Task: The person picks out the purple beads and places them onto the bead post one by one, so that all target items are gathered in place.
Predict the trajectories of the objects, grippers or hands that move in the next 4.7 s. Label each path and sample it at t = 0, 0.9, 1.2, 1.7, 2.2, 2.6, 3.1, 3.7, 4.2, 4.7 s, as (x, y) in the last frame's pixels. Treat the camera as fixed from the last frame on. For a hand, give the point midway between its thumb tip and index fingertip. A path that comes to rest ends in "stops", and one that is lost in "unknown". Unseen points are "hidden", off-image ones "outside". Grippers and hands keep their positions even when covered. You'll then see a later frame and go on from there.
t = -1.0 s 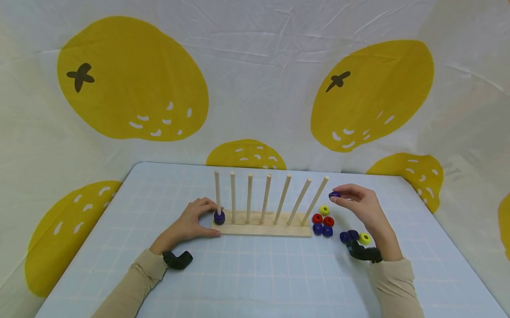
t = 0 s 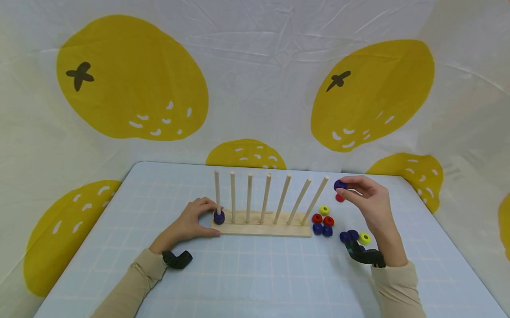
purple bead: (340, 185) (339, 173) (331, 167) (314, 162) (295, 159) (279, 156) (260, 152) (234, 154) (219, 162) (217, 173)
right hand: (341, 185) (343, 174) (335, 167) (318, 162) (293, 160) (277, 157) (257, 154) (231, 154) (216, 164) (212, 174)

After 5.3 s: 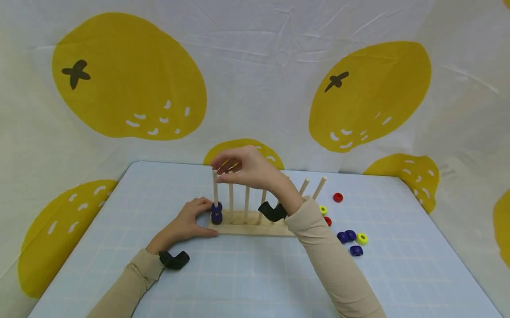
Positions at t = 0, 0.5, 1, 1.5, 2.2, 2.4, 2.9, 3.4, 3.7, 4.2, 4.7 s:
right hand: (211, 175) (214, 167) (230, 161) (252, 173) (307, 186) (324, 187) (342, 192) (324, 222) (318, 228) (314, 235) (316, 238)

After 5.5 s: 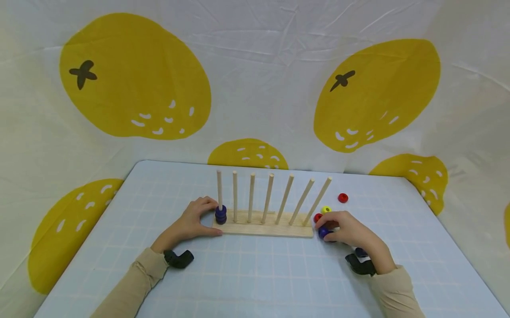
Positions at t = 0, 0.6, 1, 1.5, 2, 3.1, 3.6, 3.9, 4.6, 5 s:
purple bead: (324, 232) (325, 223) (326, 214) (329, 206) (334, 200) (338, 196) (337, 197) (333, 192) (318, 177) (302, 166)
right hand: (320, 236) (322, 228) (323, 217) (328, 208) (334, 202) (339, 197) (339, 199) (335, 195) (320, 180) (304, 169)

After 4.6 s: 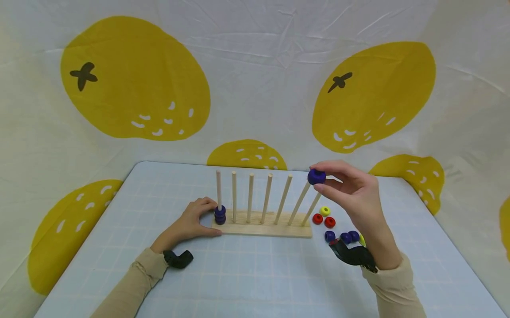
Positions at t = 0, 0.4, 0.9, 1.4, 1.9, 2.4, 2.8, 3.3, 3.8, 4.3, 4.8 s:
purple bead: (316, 177) (301, 166) (278, 156) (257, 149) (238, 151) (221, 157) (219, 167) (218, 174) (219, 176) (220, 206) (220, 206)
right hand: (318, 179) (302, 169) (278, 159) (256, 151) (236, 151) (218, 158) (216, 168) (215, 175) (215, 178) (215, 176) (218, 163)

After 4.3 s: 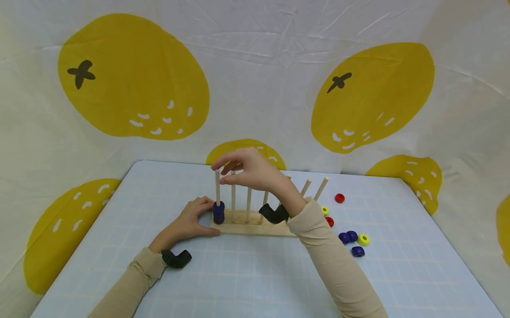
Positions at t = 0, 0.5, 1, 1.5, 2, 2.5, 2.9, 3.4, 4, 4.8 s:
right hand: (214, 176) (217, 163) (226, 162) (248, 174) (272, 189) (307, 195) (333, 195) (344, 203) (331, 230) (325, 240)

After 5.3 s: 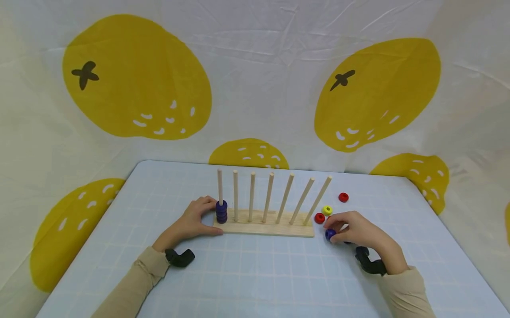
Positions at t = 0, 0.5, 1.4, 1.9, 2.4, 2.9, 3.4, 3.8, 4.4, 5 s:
purple bead: (331, 234) (330, 233) (327, 222) (326, 216) (325, 212) (324, 209) (321, 209) (316, 201) (304, 185) (283, 170)
right hand: (327, 237) (327, 234) (327, 225) (328, 218) (328, 215) (326, 211) (322, 210) (317, 201) (305, 186) (283, 172)

